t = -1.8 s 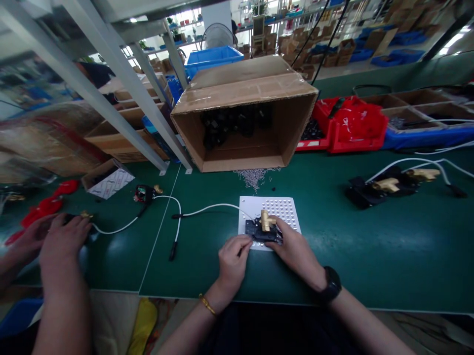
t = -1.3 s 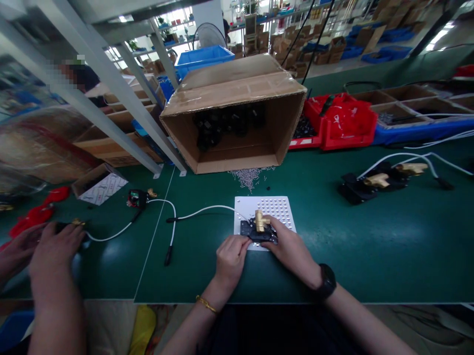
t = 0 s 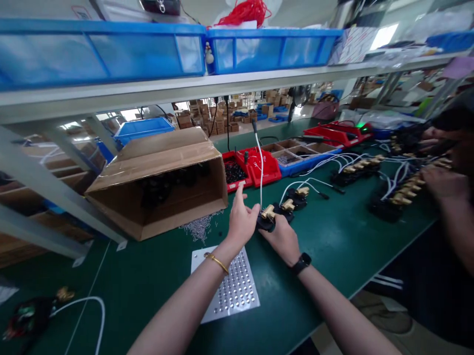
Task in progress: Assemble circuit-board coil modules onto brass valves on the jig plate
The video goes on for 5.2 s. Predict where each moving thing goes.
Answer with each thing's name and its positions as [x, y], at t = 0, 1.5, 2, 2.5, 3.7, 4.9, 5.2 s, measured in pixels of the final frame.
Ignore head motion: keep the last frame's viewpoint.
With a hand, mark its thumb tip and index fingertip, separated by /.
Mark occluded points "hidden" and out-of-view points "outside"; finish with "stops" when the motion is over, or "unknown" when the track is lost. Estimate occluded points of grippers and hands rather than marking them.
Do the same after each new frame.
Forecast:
black valve module with circuit board, brass fitting and white cable: [33, 316] [33, 316] [72, 328] [113, 341] [196, 316] [210, 314] [210, 315]
black tweezers: hidden hidden hidden [215, 286] [235, 264] hidden hidden
left hand: [257, 207]/[242, 185] [241, 238]/[237, 219] unknown

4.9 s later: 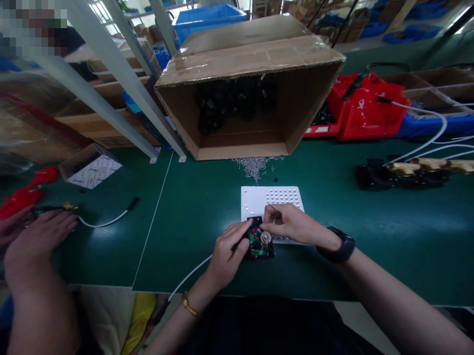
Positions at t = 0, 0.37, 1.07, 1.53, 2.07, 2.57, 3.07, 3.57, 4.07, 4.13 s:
black valve module with circuit board, brass fitting and white cable: [260, 242] [260, 241] [261, 239] [257, 234] [250, 220] [263, 257] [270, 266] [258, 243] [251, 226] [250, 227]
black tweezers: hidden hidden hidden hidden [306, 226] [319, 230] [313, 241] [312, 241] [307, 218] [301, 219]
left hand: [248, 243]/[254, 223] [252, 234]/[254, 232] [251, 230]/[250, 232] [263, 256]/[247, 213] [262, 232]/[243, 207] [270, 292]/[266, 250] [270, 300]/[280, 240] [267, 273]/[261, 231] [264, 240]/[246, 210] [266, 242]/[246, 211]
right hand: [262, 226]/[268, 228] [262, 228]/[268, 230] [269, 226]/[266, 228] [266, 219]/[263, 220] [327, 212]/[292, 228] [297, 226]/[299, 227] [292, 237]/[291, 242] [292, 239]/[293, 240] [292, 213]/[292, 215] [288, 215]/[288, 217]

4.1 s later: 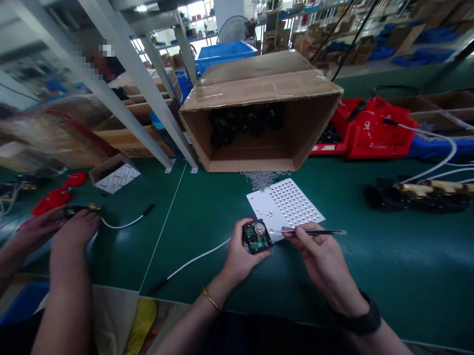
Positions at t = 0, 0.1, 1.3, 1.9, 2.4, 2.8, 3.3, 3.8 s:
white sheet of small round pads: [285, 208] [285, 208] [285, 208] [285, 208] [285, 208] [285, 208] [280, 208] [288, 239]
black tweezers: [311, 233] [305, 234] [296, 239] [295, 236] [294, 234] [296, 234] [312, 212] hidden
left hand: [269, 253]/[252, 222] [271, 255]/[252, 222] [275, 257]/[254, 224] [275, 257]/[254, 225] [275, 256]/[254, 224] [272, 254]/[251, 223] [270, 255]/[258, 230] [257, 260]/[245, 229]
right hand: [296, 227]/[296, 229] [292, 229]/[292, 231] [280, 236]/[281, 237] [279, 235]/[280, 235] [280, 234]/[280, 235] [279, 233]/[279, 234] [317, 222]/[303, 212] [309, 268]/[301, 261]

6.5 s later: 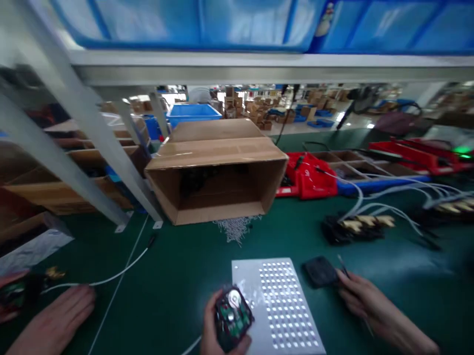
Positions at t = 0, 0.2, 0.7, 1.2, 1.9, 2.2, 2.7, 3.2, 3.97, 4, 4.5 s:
black valve module with circuit board, brass fitting and white cable: hidden [233, 319] [235, 321] [258, 344] [242, 334] [244, 332] [245, 329] [244, 323] [240, 317] stops
black tweezers: [350, 284] [356, 276] hidden hidden [271, 322] [271, 321] [273, 327] [287, 324] [312, 319] [304, 325] [293, 344]
black plastic module cover: [320, 271] [320, 271] [318, 267] [277, 327] [247, 326] [247, 329] [248, 327] [247, 323] [278, 298] stops
right hand: [339, 272]/[336, 282] [342, 267]/[337, 269] [326, 286]/[315, 262] [277, 316]/[261, 302] [254, 354]/[248, 321] [250, 354]/[248, 317] [251, 351]/[251, 320] outside/[244, 294] [316, 297]/[299, 321] [309, 301]/[291, 320] [265, 342]/[266, 336]

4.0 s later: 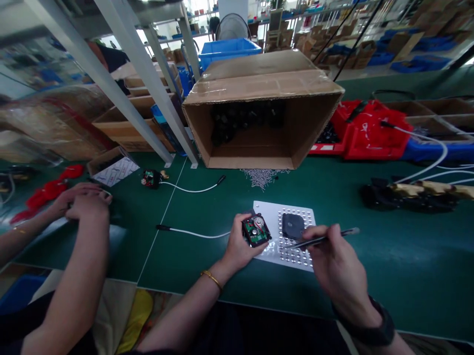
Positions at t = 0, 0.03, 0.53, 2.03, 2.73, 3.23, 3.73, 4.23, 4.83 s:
black valve module with circuit board, brass fitting and white cable: [256, 231] [256, 231] [255, 230] [255, 230] [256, 230] [260, 234] [267, 233] [259, 232] [260, 230]
black tweezers: [322, 239] [313, 240] [299, 249] [295, 235] hidden hidden hidden [274, 224] [276, 223]
black plastic module cover: [293, 226] [293, 226] [293, 226] [293, 226] [293, 226] [295, 224] [270, 237] [258, 233] [260, 230]
left hand: [266, 244]/[251, 217] [266, 244]/[250, 217] [265, 243]/[250, 217] [268, 244]/[249, 217] [267, 244]/[250, 216] [273, 250]/[258, 217] [268, 247]/[264, 215] [250, 219]/[256, 211] [246, 223]/[250, 214]
right hand: [332, 225]/[309, 238] [324, 227]/[301, 236] [275, 243]/[277, 241] [273, 235]/[273, 236] unknown

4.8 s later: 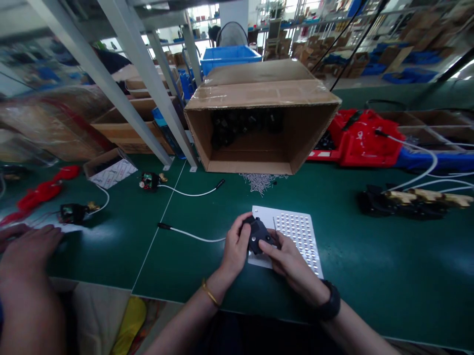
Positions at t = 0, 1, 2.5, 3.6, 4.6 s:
black tweezers: [276, 230] [283, 178] [279, 217] hidden [289, 250]
left hand: [245, 229]/[250, 220] [253, 191]/[252, 187] [248, 227]/[248, 227] [247, 194]/[247, 193] [255, 258]/[257, 260]
right hand: [261, 240]/[259, 232] [277, 185]/[279, 189] [272, 222]/[268, 224] [272, 188]/[271, 188] [282, 247]/[279, 246]

